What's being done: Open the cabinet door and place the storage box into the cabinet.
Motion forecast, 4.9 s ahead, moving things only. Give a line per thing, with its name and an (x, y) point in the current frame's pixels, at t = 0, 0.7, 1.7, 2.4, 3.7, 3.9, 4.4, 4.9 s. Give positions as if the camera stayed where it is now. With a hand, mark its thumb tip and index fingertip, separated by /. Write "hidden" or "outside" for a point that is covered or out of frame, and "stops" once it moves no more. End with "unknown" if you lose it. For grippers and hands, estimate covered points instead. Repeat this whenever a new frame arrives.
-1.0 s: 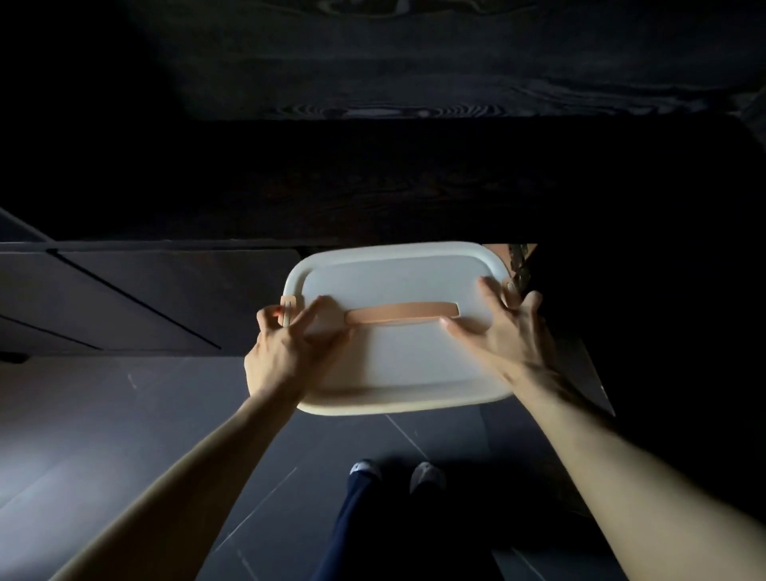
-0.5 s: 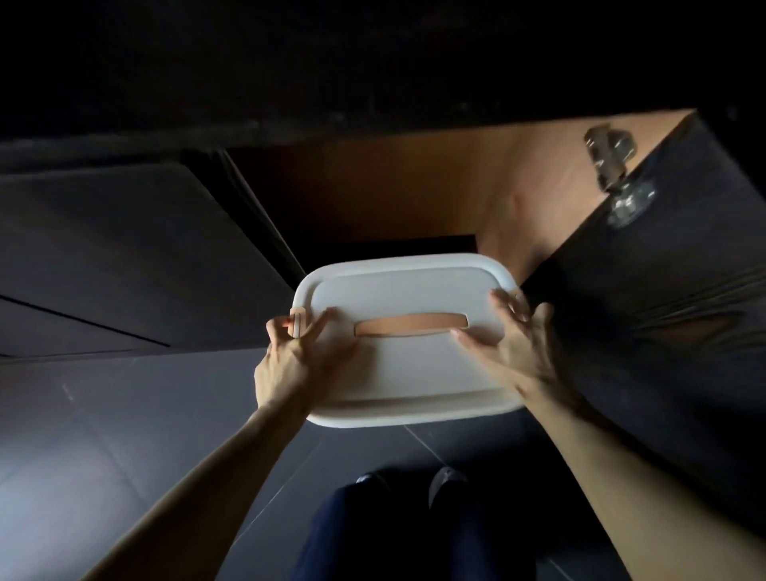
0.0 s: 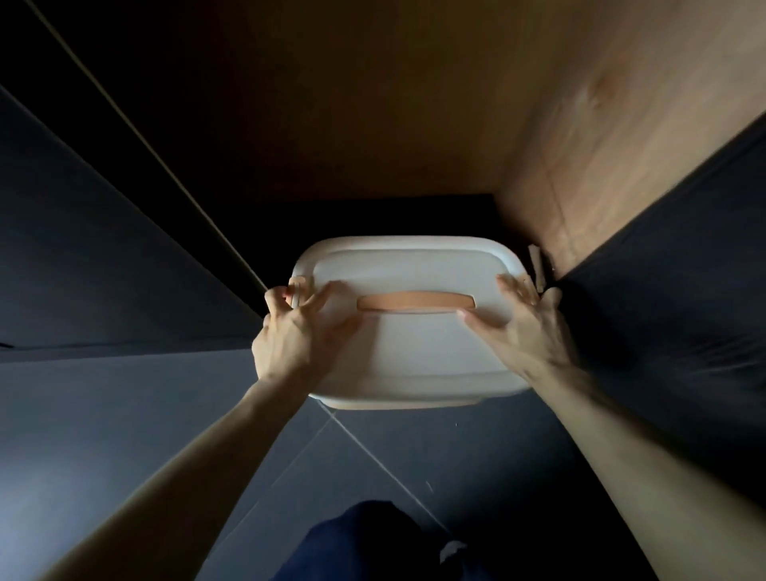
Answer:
white storage box with orange handle: (414, 316) (406, 289) (402, 235) (402, 230) stops
left hand: (365, 320)/(338, 286) (360, 302)/(327, 260) (387, 287)/(363, 259) (382, 284)/(364, 255) (377, 240)/(339, 184) (336, 144)/(302, 75) unknown
right hand: (461, 315)/(497, 274) (444, 278)/(485, 245) (422, 286)/(447, 241) (417, 288)/(449, 248) (421, 236)/(454, 194) (425, 136)/(478, 92) unknown

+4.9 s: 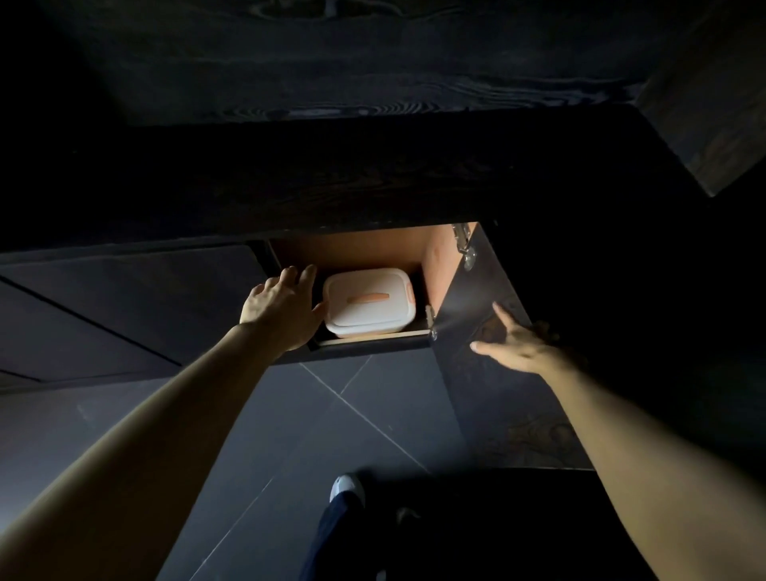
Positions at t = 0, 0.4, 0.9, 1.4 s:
dark cabinet door: (505, 365) (471, 370) (397, 313) (389, 301)
left hand: (330, 296)/(312, 257) (301, 280)/(286, 246) (250, 237)/(235, 210) (243, 224)/(227, 195)
right hand: (470, 345)/(497, 299) (429, 335)/(461, 297) (328, 315)/(341, 290) (322, 272)/(333, 243)

